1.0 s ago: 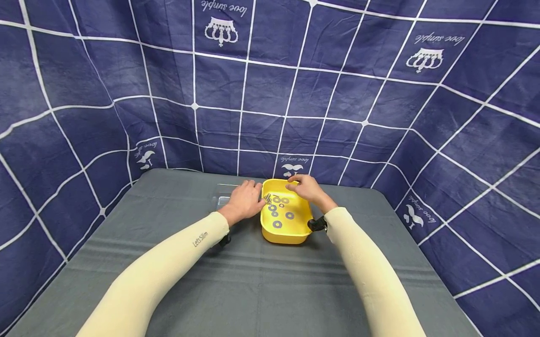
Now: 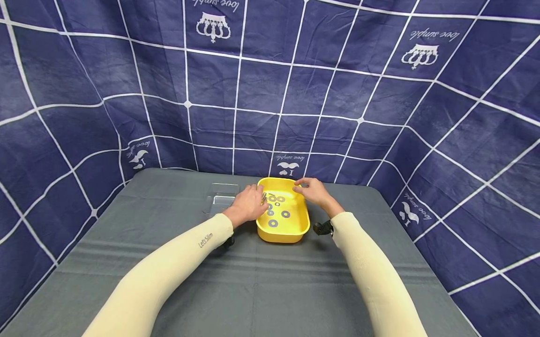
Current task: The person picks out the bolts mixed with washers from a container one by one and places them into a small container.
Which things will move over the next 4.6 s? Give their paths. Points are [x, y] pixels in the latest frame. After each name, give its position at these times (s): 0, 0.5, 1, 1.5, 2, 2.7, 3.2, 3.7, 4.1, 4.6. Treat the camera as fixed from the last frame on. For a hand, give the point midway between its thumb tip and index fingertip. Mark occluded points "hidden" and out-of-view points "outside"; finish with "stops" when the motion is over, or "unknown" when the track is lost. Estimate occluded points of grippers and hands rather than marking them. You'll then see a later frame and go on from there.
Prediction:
right hand: [292, 187] [287, 186] [278, 186] [271, 189] [270, 191] [270, 195] [270, 197] stops

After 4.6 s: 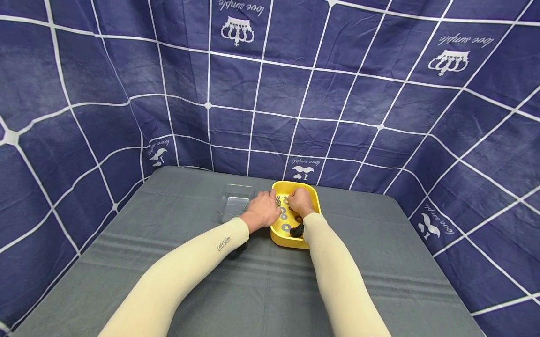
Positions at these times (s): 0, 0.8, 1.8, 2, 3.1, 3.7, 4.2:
small silver bolt: hidden [288, 198] [287, 191] [285, 190] [269, 188] [257, 187] [248, 187]
left hand: [272, 202] [273, 202] [271, 198] [267, 197] [251, 194] [239, 193] [231, 193]
right hand: [288, 203] [290, 200] [287, 193] [285, 192] [269, 190] [258, 190] [248, 189]

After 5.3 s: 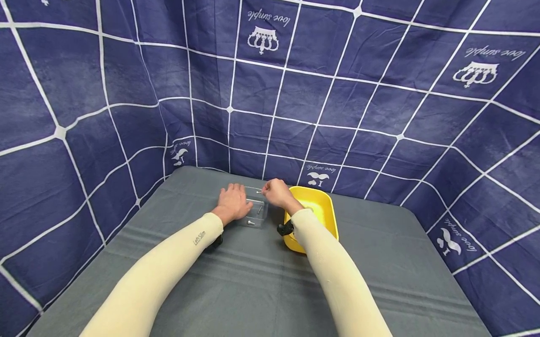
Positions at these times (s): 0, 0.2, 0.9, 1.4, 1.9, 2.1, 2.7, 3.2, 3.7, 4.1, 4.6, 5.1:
small silver bolt: [259, 192] [257, 193] [256, 194] [257, 194] [253, 223] [253, 223] hidden hidden hidden hidden hidden hidden
left hand: [242, 196] [243, 197] [243, 197] [244, 197] [250, 196] [256, 196] [268, 197] [276, 200] [284, 200] [287, 202] [289, 205] [289, 206]
right hand: [259, 193] [259, 193] [259, 195] [264, 194] [271, 194] [274, 194] [284, 196] [295, 198] [304, 199] [308, 201] [311, 202] [306, 201]

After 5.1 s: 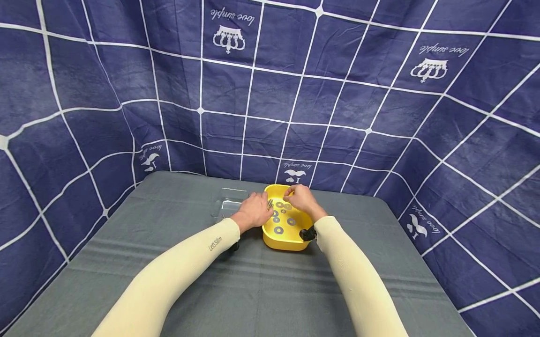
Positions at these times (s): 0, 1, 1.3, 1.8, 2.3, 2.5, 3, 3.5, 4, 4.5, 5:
right hand: [282, 199] [273, 204] [274, 206] [273, 206] [272, 207] [272, 207] [271, 208] [272, 209] [273, 208] [274, 207] [278, 206]

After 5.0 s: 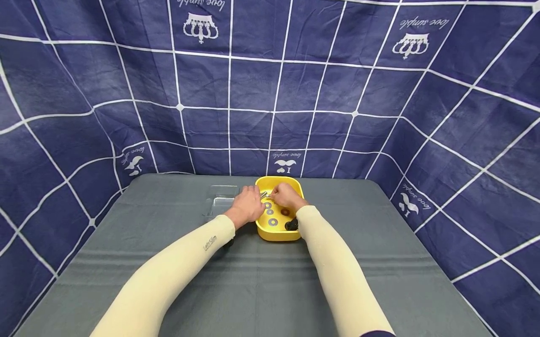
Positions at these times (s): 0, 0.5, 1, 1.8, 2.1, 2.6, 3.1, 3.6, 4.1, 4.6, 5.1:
small silver bolt: [267, 197] [270, 191] [267, 188] [254, 184] [249, 184] [240, 184] [233, 186] [227, 187] [225, 189] [222, 190] [218, 191]
left hand: [255, 198] [256, 199] [253, 195] [238, 192] [232, 193] [224, 193] [216, 195] [209, 196] [207, 197] stops
right hand: [268, 199] [270, 193] [266, 190] [253, 185] [248, 186] [240, 186] [232, 188] [227, 189] [224, 191] [222, 192] [217, 192]

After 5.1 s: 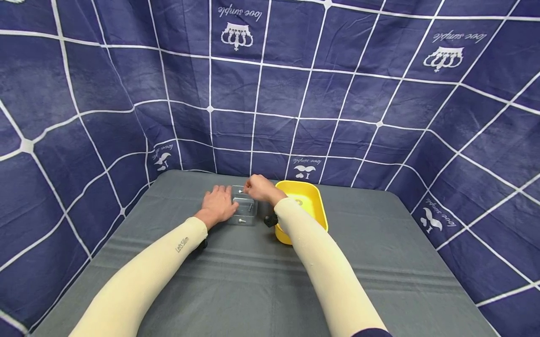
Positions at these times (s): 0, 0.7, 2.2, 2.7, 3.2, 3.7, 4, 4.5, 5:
small silver bolt: [241, 191] [243, 221] [243, 221] [243, 221] [243, 221] hidden hidden hidden hidden
left hand: [227, 195] [228, 196] [238, 195] [246, 195] [251, 195] [258, 195] [262, 195] [269, 195] [277, 196]
right hand: [240, 192] [240, 194] [260, 192] [269, 191] [278, 191] [284, 192] [288, 193] [295, 193] [300, 194]

